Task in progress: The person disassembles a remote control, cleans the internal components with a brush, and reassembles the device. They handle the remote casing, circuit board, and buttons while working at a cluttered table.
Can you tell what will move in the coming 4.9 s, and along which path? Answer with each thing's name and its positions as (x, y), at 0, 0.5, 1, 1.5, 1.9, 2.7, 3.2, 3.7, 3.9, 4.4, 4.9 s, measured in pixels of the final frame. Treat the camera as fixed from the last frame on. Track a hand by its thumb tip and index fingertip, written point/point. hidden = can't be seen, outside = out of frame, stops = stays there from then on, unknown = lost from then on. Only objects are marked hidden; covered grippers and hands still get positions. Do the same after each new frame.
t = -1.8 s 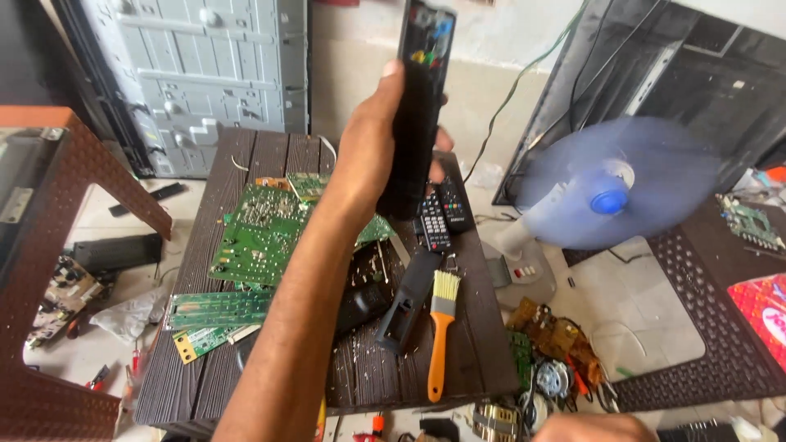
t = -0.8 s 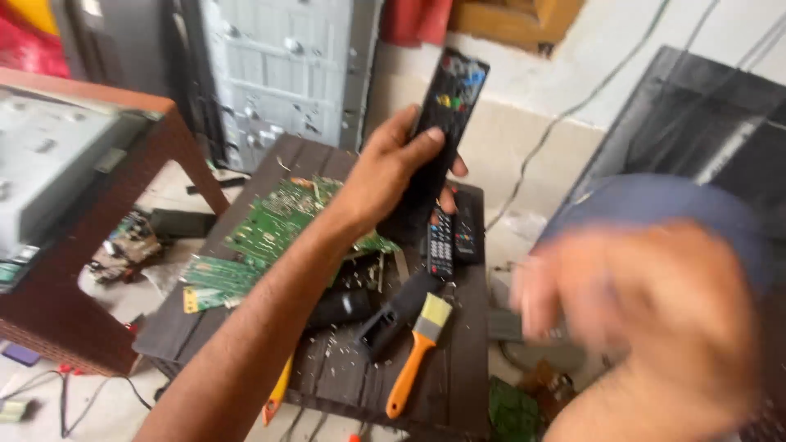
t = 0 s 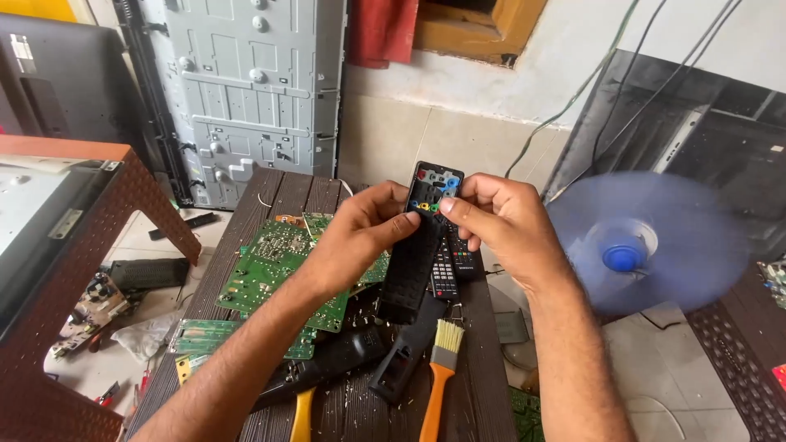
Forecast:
remote front casing with buttons: (418, 243) (423, 255) (416, 266) (411, 272) (408, 272) (410, 285) (414, 290) (420, 318) (420, 317) (426, 300) (418, 328)
left hand: (428, 215)/(431, 210) (420, 243)/(426, 227) (414, 245)/(409, 226) (411, 246)/(405, 229) (410, 244)/(401, 232) (415, 260)/(410, 241) (395, 261)/(391, 262) (339, 276)/(338, 272) (346, 281)/(340, 274) (339, 285)/(337, 277) (337, 266)/(341, 256)
right hand: (443, 204)/(449, 214) (447, 223)/(454, 237) (445, 225)/(453, 246) (440, 229)/(445, 249) (442, 224)/(437, 227) (433, 232)/(429, 229) (425, 244)/(420, 223) (412, 270)/(414, 240) (410, 267)/(408, 261) (418, 254)/(413, 230) (393, 323)/(376, 305)

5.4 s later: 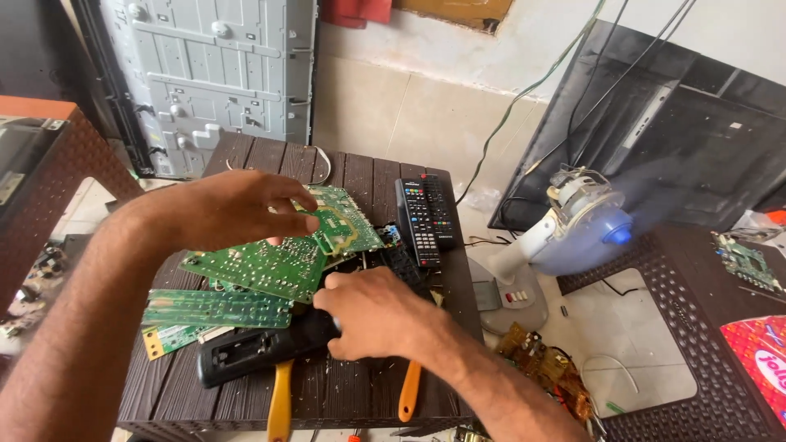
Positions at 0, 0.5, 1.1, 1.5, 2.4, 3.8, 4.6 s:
black remote back casing: (276, 345) (314, 320) (222, 167) (213, 146) (191, 117) (329, 69) (396, 109)
long green remote circuit board: (219, 308) (219, 308) (219, 308) (201, 320) (331, 237) (451, 124) (443, 185)
left hand: (309, 227)/(318, 216) (331, 248)/(338, 243) (274, 147)/(296, 171) (141, 31)/(292, 127) (74, 9)/(251, 70) outside/(387, 44) (448, 87)/(426, 104)
right hand: (330, 347)/(328, 315) (368, 298)/(337, 290) (318, 238)/(309, 248) (238, 342)/(220, 300) (337, 240)/(333, 242) (473, 87)/(494, 126) (496, 115)/(487, 80)

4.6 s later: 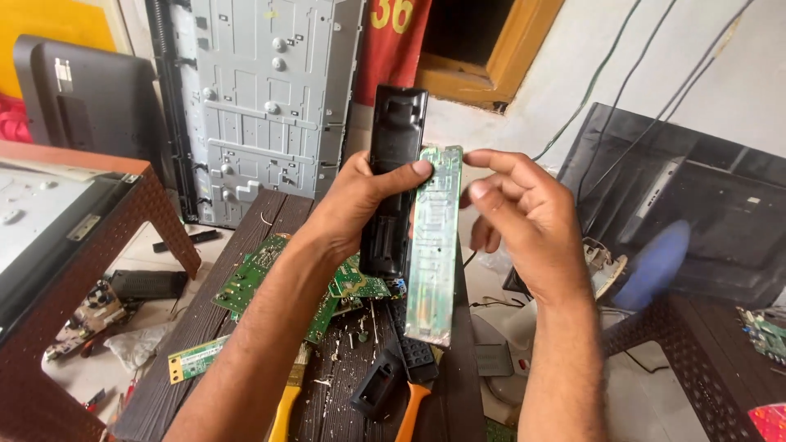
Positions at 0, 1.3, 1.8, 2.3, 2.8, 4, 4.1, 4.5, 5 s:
black remote back casing: (392, 182) (413, 217) (410, 217) (402, 207) (396, 209) (402, 230) (402, 233) stops
long green remote circuit board: (434, 243) (395, 248) (394, 250) (393, 251) (411, 253) (432, 229) (431, 234) (423, 237) (422, 237)
left hand: (437, 165)/(422, 176) (436, 175)/(458, 213) (438, 181)/(454, 214) (444, 180)/(440, 204) (448, 185)/(438, 200) (390, 154)/(444, 204) (390, 155)/(446, 205) (389, 159)/(436, 208) (397, 161)/(449, 216)
right hand: (476, 188)/(471, 160) (458, 193)/(460, 182) (455, 191)/(458, 185) (456, 173)/(457, 176) (463, 200)/(459, 182) (485, 176)/(483, 161) (482, 181)/(480, 165) (469, 183)/(467, 167) (464, 177)/(463, 161)

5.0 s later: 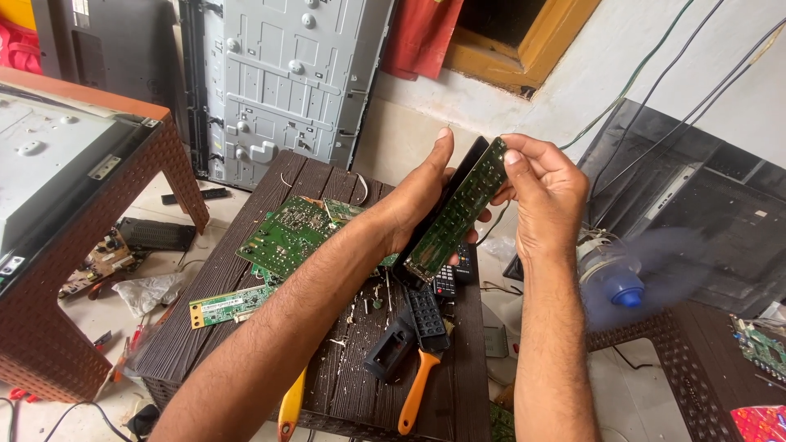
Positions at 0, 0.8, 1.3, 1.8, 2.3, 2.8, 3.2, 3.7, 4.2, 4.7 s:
black remote back casing: (438, 209) (440, 211) (441, 200) (439, 206) (445, 207) (448, 205) (459, 200) (479, 183) (487, 188) (487, 183)
long green remote circuit board: (458, 210) (462, 208) (468, 200) (460, 205) (464, 205) (459, 206) (467, 202) (485, 179) (483, 195) (483, 190)
left hand: (446, 129)/(487, 192) (461, 131)/(476, 170) (449, 123)/(481, 165) (472, 128)/(493, 187) (478, 141)/(495, 192) (488, 188)/(493, 194) (500, 188)/(498, 198) (508, 205)/(488, 216) (506, 217)/(487, 221) (501, 199)/(472, 215)
right hand: (507, 154)/(508, 138) (502, 160)/(502, 148) (519, 156)/(517, 142) (513, 149)/(508, 133) (522, 145)/(519, 133) (516, 147)/(529, 133) (516, 149)/(517, 146) (510, 161)/(521, 141) (485, 195)/(508, 160) (491, 190)/(513, 156)

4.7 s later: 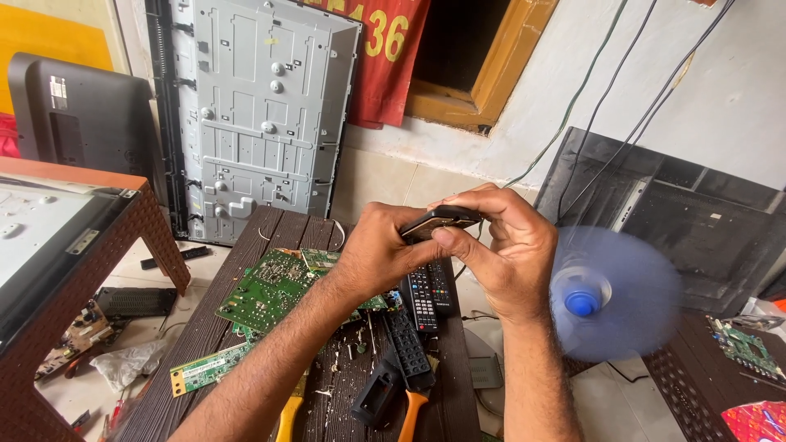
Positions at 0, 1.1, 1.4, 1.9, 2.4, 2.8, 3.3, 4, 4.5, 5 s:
black remote back casing: (435, 223) (425, 266) (435, 261) (427, 243) (396, 213) (389, 214) (367, 195) (349, 198) (355, 201) (345, 197)
long green remote circuit board: (432, 230) (431, 262) (444, 254) (434, 232) (402, 201) (395, 205) (362, 189) (353, 189) (359, 192) (348, 188)
left hand: (451, 235)/(428, 252) (456, 258)/(463, 268) (470, 220)/(483, 250) (447, 209)/(461, 241) (413, 191)/(426, 208) (390, 155)/(414, 196) (353, 141)/(379, 171) (335, 141)/(378, 165) (346, 146)/(383, 172) (333, 137)/(370, 165)
right hand: (435, 230)/(451, 199) (453, 188)/(452, 194) (461, 186)/(452, 188) (466, 185)/(461, 178) (392, 257)/(434, 170) (384, 263)/(423, 173) (377, 251)/(370, 233) (361, 247)/(357, 244) (365, 243)/(364, 238) (367, 246)/(355, 238)

